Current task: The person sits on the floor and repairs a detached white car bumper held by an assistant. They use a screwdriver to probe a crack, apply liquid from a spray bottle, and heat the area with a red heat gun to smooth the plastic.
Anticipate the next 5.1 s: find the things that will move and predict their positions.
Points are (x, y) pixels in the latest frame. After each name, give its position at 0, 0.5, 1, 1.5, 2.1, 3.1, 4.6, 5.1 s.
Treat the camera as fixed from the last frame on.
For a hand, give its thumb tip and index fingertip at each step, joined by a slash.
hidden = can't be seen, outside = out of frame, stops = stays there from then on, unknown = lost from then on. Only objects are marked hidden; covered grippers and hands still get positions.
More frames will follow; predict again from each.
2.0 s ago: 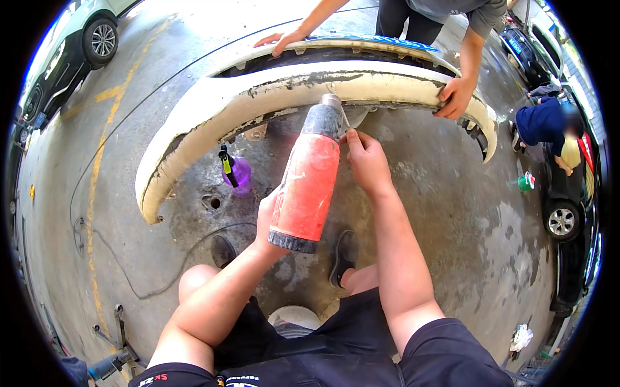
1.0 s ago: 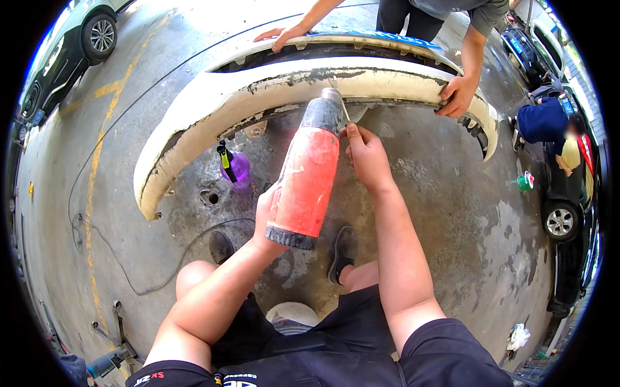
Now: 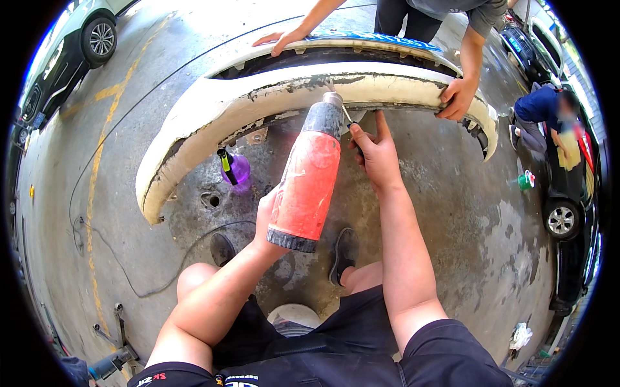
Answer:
left hand: (299, 191)/(307, 182) (295, 190)/(306, 182) (293, 191)/(304, 183) (293, 191)/(305, 183) (289, 187)/(300, 178) (289, 186)/(299, 176) (292, 187)/(301, 177) (286, 184)/(300, 176)

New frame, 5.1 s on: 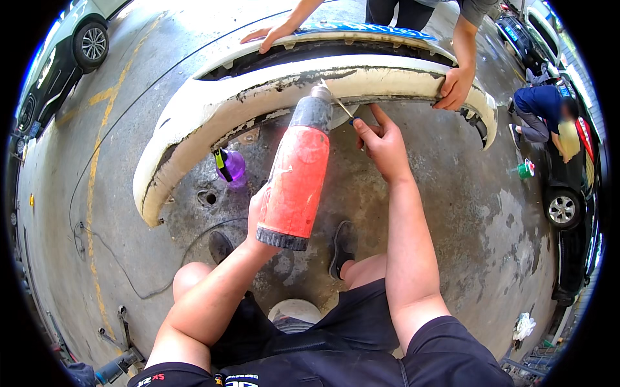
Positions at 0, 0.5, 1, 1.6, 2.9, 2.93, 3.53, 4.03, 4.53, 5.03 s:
red heat gun: (296, 175) (297, 179) (299, 186) (299, 190) (293, 183) (293, 183) (291, 180) stops

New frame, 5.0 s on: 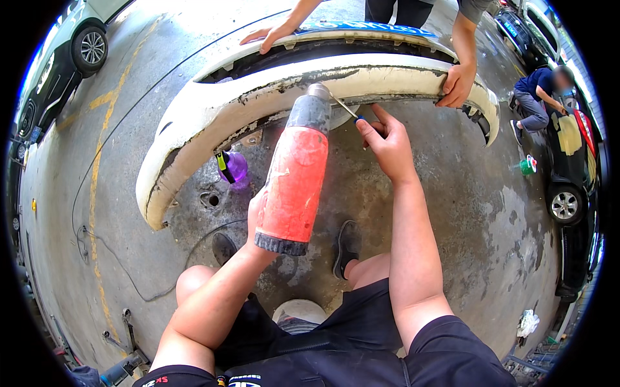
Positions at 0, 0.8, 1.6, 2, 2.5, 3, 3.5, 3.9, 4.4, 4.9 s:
red heat gun: (295, 178) (295, 178) (296, 177) (300, 179) (293, 214) (299, 247) (313, 265) stops
blue-handled screwdriver: (353, 115) (354, 116) (355, 112) (356, 111) (351, 107) (353, 110) (343, 106) stops

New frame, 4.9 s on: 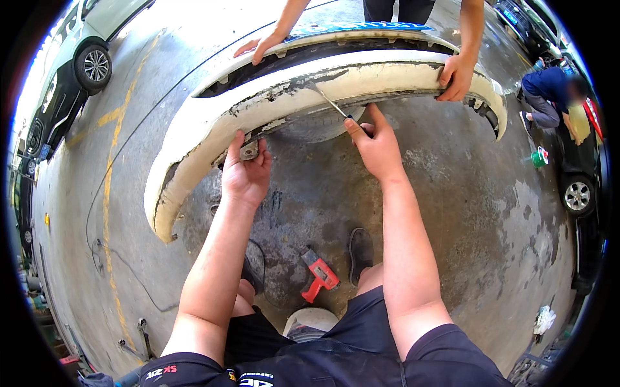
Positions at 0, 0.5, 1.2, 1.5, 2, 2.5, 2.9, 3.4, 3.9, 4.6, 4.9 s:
blue-handled screwdriver: (342, 113) (341, 111) (338, 113) (338, 112) (338, 112) (337, 113) (331, 112) (333, 115) (332, 112) (323, 111) (320, 109)
purple spray bottle with yellow handle: (240, 179) (240, 179) (240, 179) (240, 179) (240, 179) (240, 179) (240, 179) (242, 183) (311, 237) (484, 167) (453, 156)
left hand: (238, 133)/(245, 132) (237, 133)/(244, 133) (236, 132)/(244, 133) (236, 132)/(244, 133) (236, 131)/(244, 132) (231, 134)/(240, 133) (245, 212)/(239, 211) (241, 179)/(242, 183) (287, 250)/(313, 251) (529, 157)/(519, 179) (495, 137)/(489, 157)
right hand: (345, 123)/(368, 108) (346, 122)/(366, 108) (344, 121)/(356, 109) (344, 122)/(359, 108) (344, 120)/(358, 109) (343, 123)/(356, 112) (337, 122)/(352, 112) (341, 124)/(355, 114) (339, 123)/(353, 112) (333, 120)/(353, 107) (331, 122)/(353, 108)

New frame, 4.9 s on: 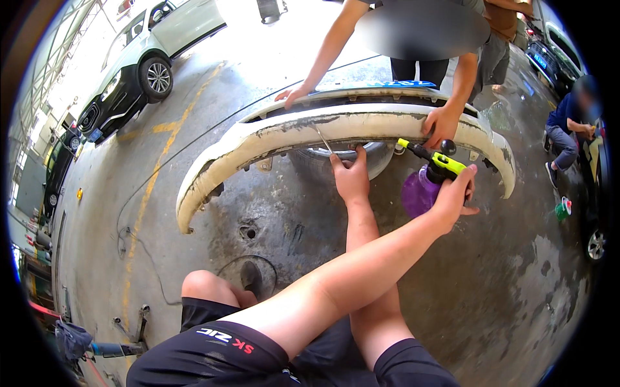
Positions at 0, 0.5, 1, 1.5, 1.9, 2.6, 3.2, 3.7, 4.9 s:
purple spray bottle with yellow handle: (426, 185) (424, 181) (420, 176) (420, 176) (418, 175) (417, 173) stops
left hand: (472, 166)/(467, 186) (464, 159)/(462, 177) (464, 153)/(463, 170) (464, 153)/(462, 170) (462, 152)/(460, 169) (460, 151)/(458, 168) (458, 151)/(457, 169) stops

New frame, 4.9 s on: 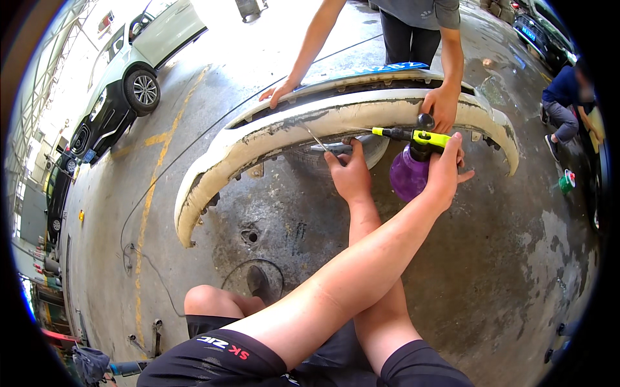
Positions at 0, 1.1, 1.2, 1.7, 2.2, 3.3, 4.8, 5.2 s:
purple spray bottle with yellow handle: (414, 164) (412, 166) (412, 166) (411, 167) (408, 170) (410, 168) (416, 154) (386, 161)
left hand: (456, 136)/(456, 155) (456, 142)/(456, 160) (456, 142)/(455, 160) (454, 140)/(453, 160) (453, 144)/(452, 164) (454, 140)/(452, 161) (459, 126)/(459, 146) (429, 136)/(440, 168)

